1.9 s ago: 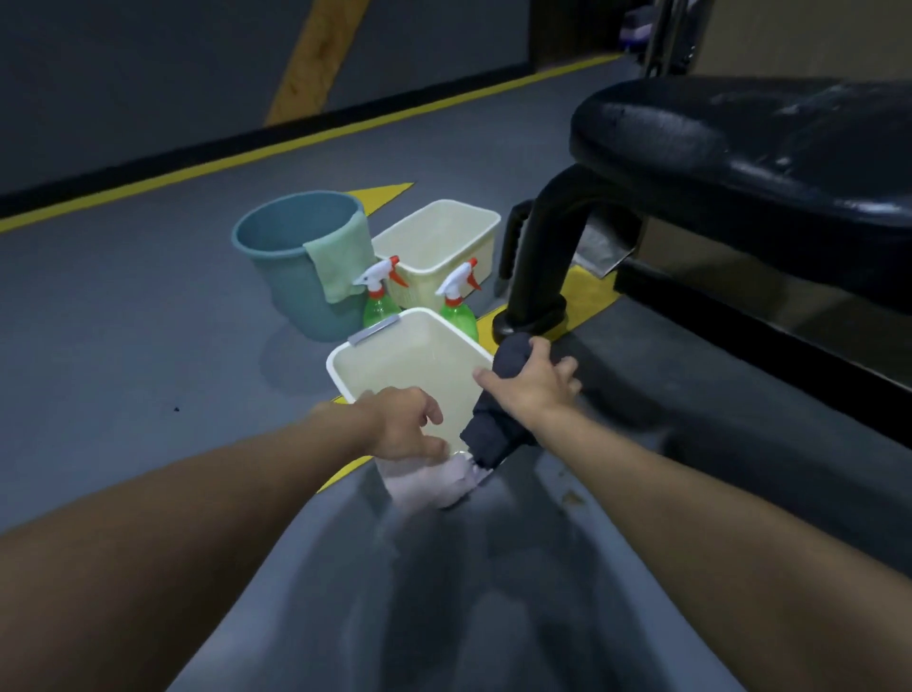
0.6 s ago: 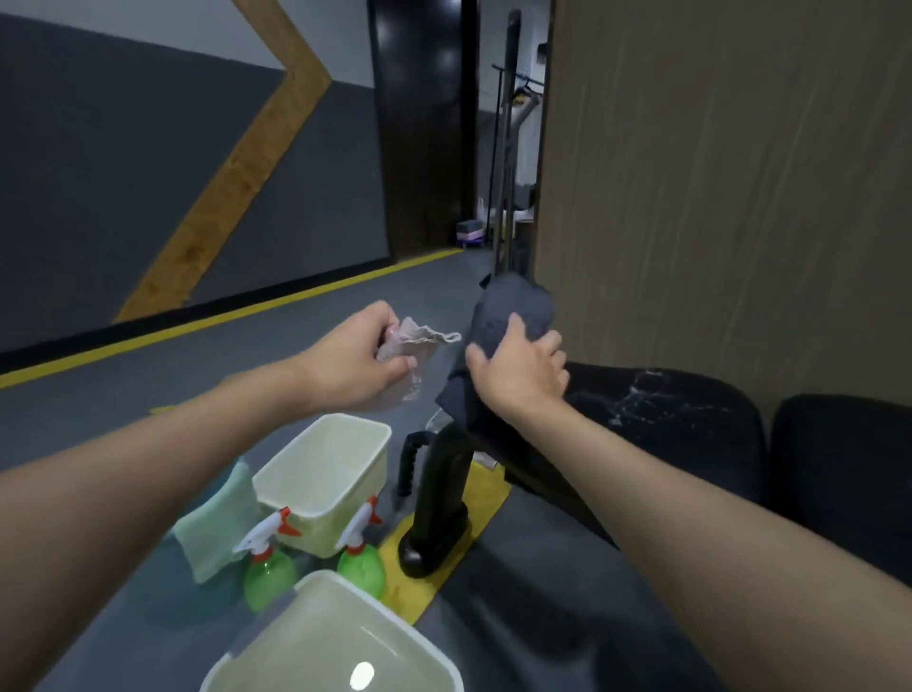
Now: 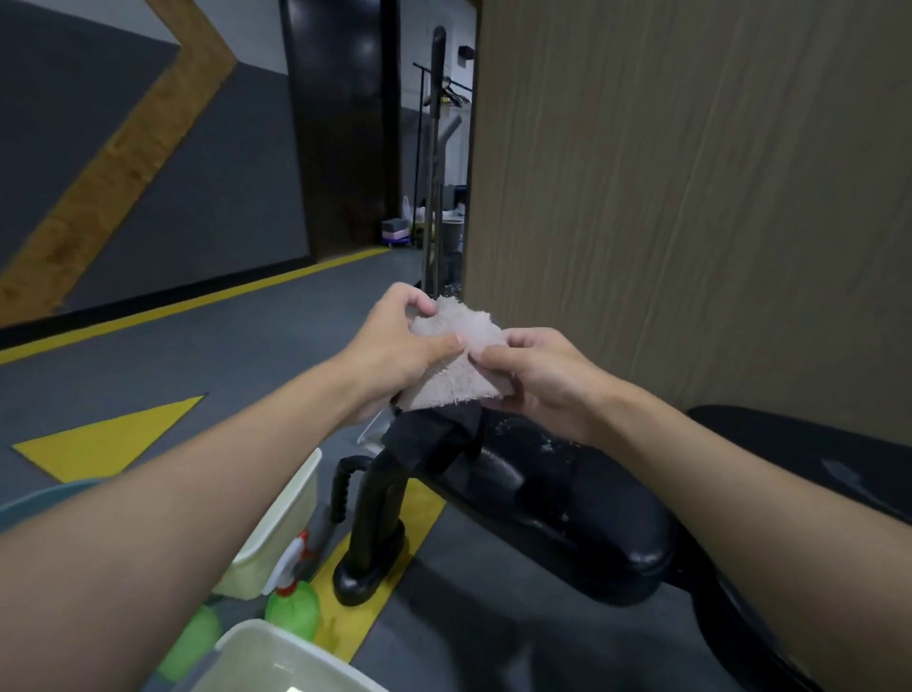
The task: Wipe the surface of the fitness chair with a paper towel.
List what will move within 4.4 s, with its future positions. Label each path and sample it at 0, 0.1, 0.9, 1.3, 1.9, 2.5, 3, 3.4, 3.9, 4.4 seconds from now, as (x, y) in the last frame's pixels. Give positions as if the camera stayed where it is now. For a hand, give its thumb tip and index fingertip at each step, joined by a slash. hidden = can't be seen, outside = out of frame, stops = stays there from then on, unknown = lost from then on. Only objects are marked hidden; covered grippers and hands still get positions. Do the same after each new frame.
white paper towel: (455, 357) (484, 351) (501, 391) (507, 431) (530, 390) (533, 480) (570, 402) (575, 412) (590, 482) (609, 410)
left hand: (464, 335)/(436, 311) (473, 332)/(455, 307) (474, 390)/(481, 364) (474, 389)/(481, 365) (493, 410)/(499, 394) (487, 415)/(510, 407) (538, 430)/(526, 407) (540, 444)/(524, 406) (538, 448)/(525, 411) (545, 459)/(526, 412)
right hand: (466, 358)/(482, 361) (499, 349)/(503, 347) (496, 383)/(501, 375) (483, 436)/(487, 403) (521, 384)/(527, 382) (520, 517)/(517, 468) (560, 398)/(560, 386) (563, 411)/(565, 392) (586, 491)/(568, 449) (606, 409)/(608, 399)

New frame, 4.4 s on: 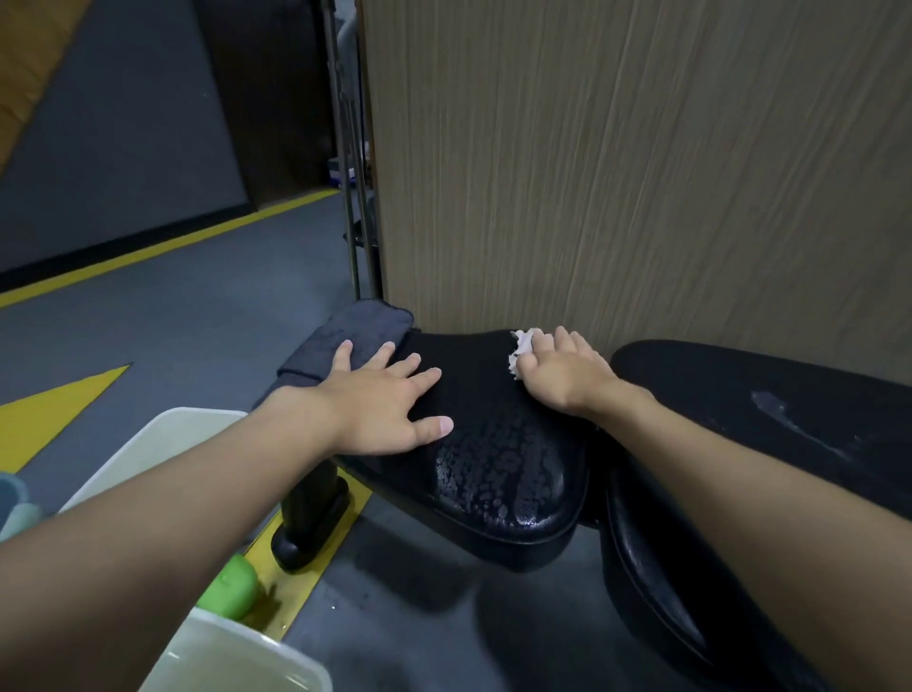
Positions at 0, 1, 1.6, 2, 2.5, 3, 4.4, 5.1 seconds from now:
white paper towel: (534, 354) (432, 342) (512, 352) (468, 376) (394, 399) (495, 434) (530, 433) (542, 374)
left hand: (450, 418)/(437, 364) (363, 372)/(382, 344) (367, 356)/(384, 340) (362, 348)/(381, 334) (362, 349)/(381, 337) (359, 346)/(381, 338) (449, 408)/(455, 367) (463, 407)/(452, 383)
right hand: (529, 354)/(536, 342) (403, 342)/(419, 331) (482, 350)/(503, 340) (450, 383)/(457, 349) (356, 416)/(377, 360) (456, 460)/(489, 404) (500, 445)/(566, 413) (521, 388)/(569, 367)

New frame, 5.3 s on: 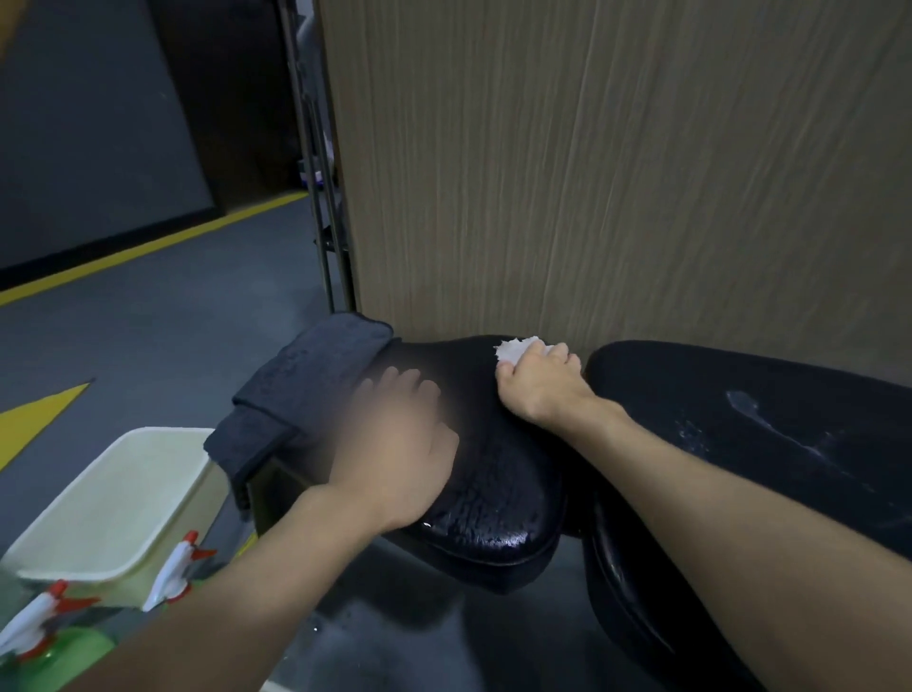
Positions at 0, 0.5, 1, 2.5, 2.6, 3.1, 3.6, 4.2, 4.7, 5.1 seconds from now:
white paper towel: (520, 352) (396, 331) (534, 318) (629, 540) (632, 548) (626, 377) (636, 371) (718, 603) (684, 388) (685, 361)
left hand: (439, 417)/(435, 388) (438, 417)/(435, 385) (436, 416)/(432, 387) (583, 446)/(588, 435) (593, 451)/(595, 439) (643, 519)/(605, 432) (646, 520)/(606, 431) (636, 478)/(642, 450) (722, 547)/(667, 450) (722, 546)/(667, 450)
right hand: (511, 365)/(541, 351) (387, 329)/(393, 345) (534, 303)/(515, 320) (618, 583)/(596, 498) (625, 591)/(599, 502) (624, 392)/(614, 359) (634, 388)/(623, 357) (743, 664)/(672, 542) (686, 402)/(668, 367) (692, 370)/(680, 346)

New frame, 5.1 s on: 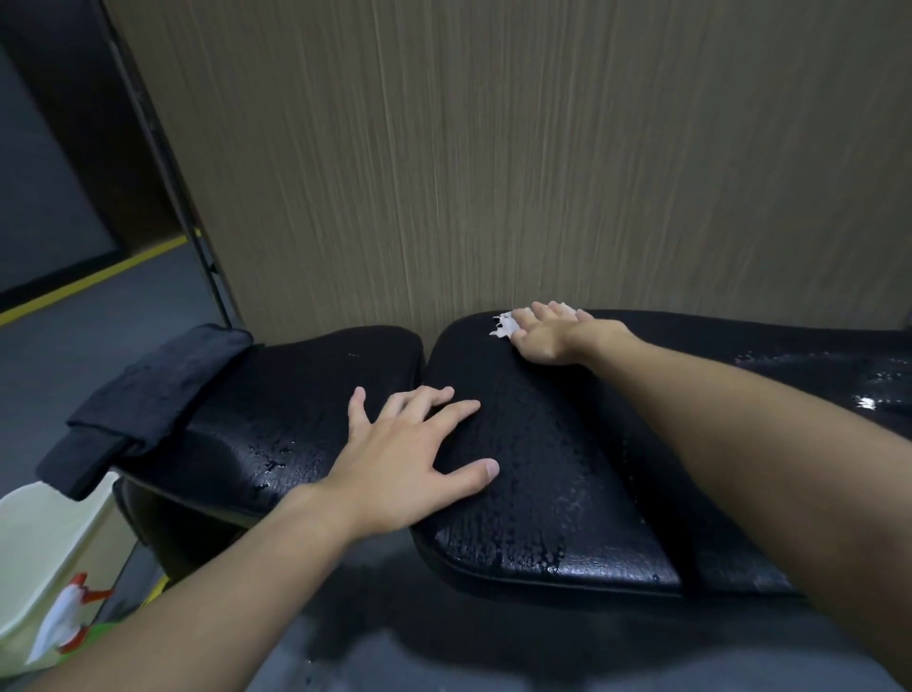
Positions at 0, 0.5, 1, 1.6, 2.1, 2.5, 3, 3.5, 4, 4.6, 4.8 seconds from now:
white paper towel: (519, 322) (518, 486) (534, 426) (554, 318) (580, 446) (603, 525) (709, 336) (661, 482) (696, 524) (618, 323) (621, 327)
left hand: (494, 461)/(478, 396) (458, 428)/(464, 394) (490, 437)/(490, 397) (572, 492)/(540, 402) (524, 446)/(510, 410) (521, 439)/(518, 422) (544, 403)/(563, 390) (565, 374)/(599, 379) (602, 398)/(611, 383) (647, 439)/(624, 394) (648, 440)/(623, 391)
right hand: (519, 328)/(518, 310) (519, 526)/(491, 455) (528, 445)/(513, 398) (559, 319)/(558, 303) (565, 470)/(552, 416) (597, 491)/(627, 416) (711, 355)/(762, 369) (674, 507)/(621, 437) (708, 563)/(642, 466) (616, 326)/(619, 308) (622, 331)/(623, 311)

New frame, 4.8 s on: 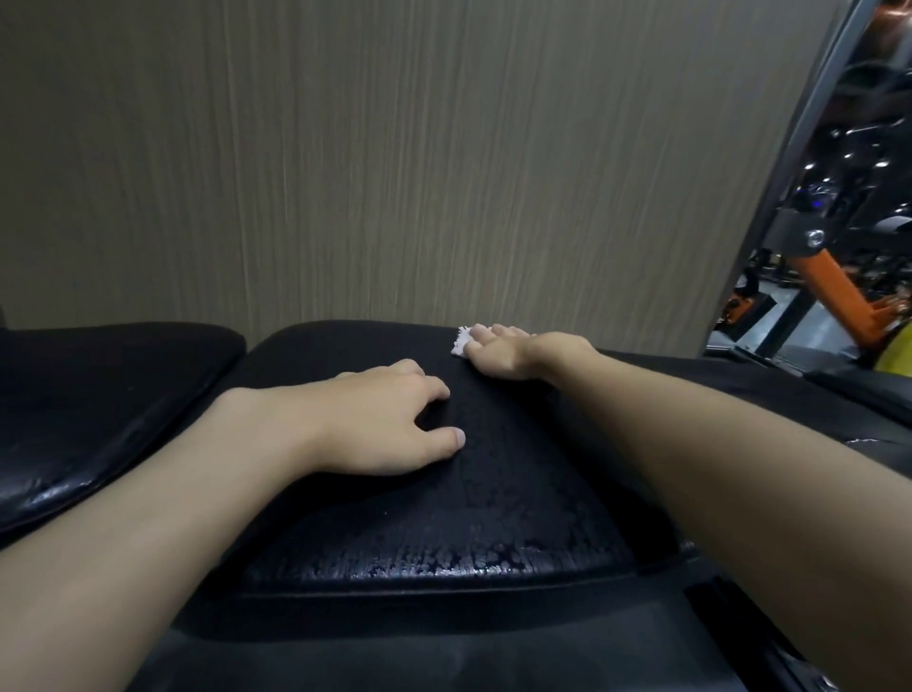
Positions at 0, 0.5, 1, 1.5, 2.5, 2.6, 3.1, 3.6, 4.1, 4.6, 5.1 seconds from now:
white paper towel: (469, 341) (531, 501) (517, 362) (526, 361) (564, 353) (561, 351) (667, 476) (617, 378) (638, 386) (708, 426) (653, 371)
left hand: (470, 431)/(456, 389) (464, 408)/(475, 388) (530, 435)/(522, 401) (542, 447)/(521, 410) (611, 456)/(560, 404) (613, 457)/(561, 405) (613, 461)/(575, 409) (653, 453)/(612, 402) (687, 445)/(632, 404) (680, 426)/(640, 380) (701, 431)/(639, 390)
right hand: (467, 342)/(473, 329) (537, 531)/(496, 453) (514, 366)/(506, 342) (522, 368)/(515, 348) (563, 356)/(556, 336) (560, 351)/(554, 338) (672, 496)/(618, 433) (608, 384)/(590, 358) (634, 393)/(610, 364) (713, 434)/(669, 392) (648, 371)/(631, 353)

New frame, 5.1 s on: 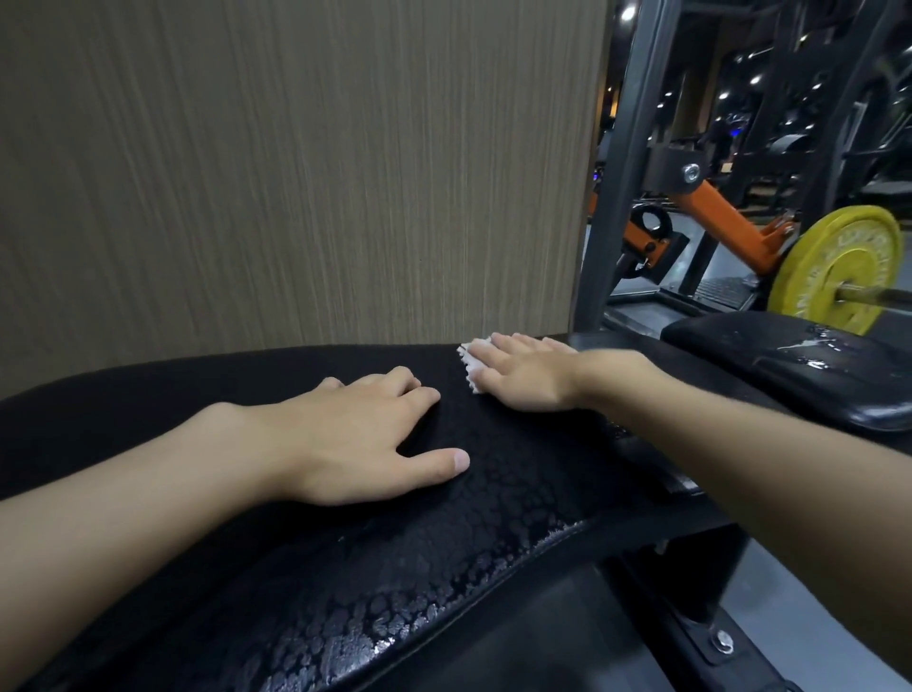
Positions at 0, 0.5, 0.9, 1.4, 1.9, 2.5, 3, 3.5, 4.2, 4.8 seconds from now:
white paper towel: (483, 362) (559, 425) (519, 350) (636, 426) (580, 345) (686, 388) (566, 347) (349, 361) outside (198, 413)
left hand: (467, 455)/(442, 398) (517, 429)/(495, 378) (557, 437)/(509, 394) (581, 429)/(546, 370) (606, 423)/(557, 368) (599, 418)/(557, 365) (415, 428)/(417, 379) (105, 496)/(150, 431) outside (111, 558)/(164, 465)
right hand: (469, 367)/(464, 344) (556, 439)/(518, 391) (510, 346)/(509, 331) (646, 440)/(595, 391) (571, 343)/(568, 332) (677, 394)/(652, 359) (557, 344)/(564, 327) (331, 371)/(350, 344) outside (173, 436)/(178, 398)

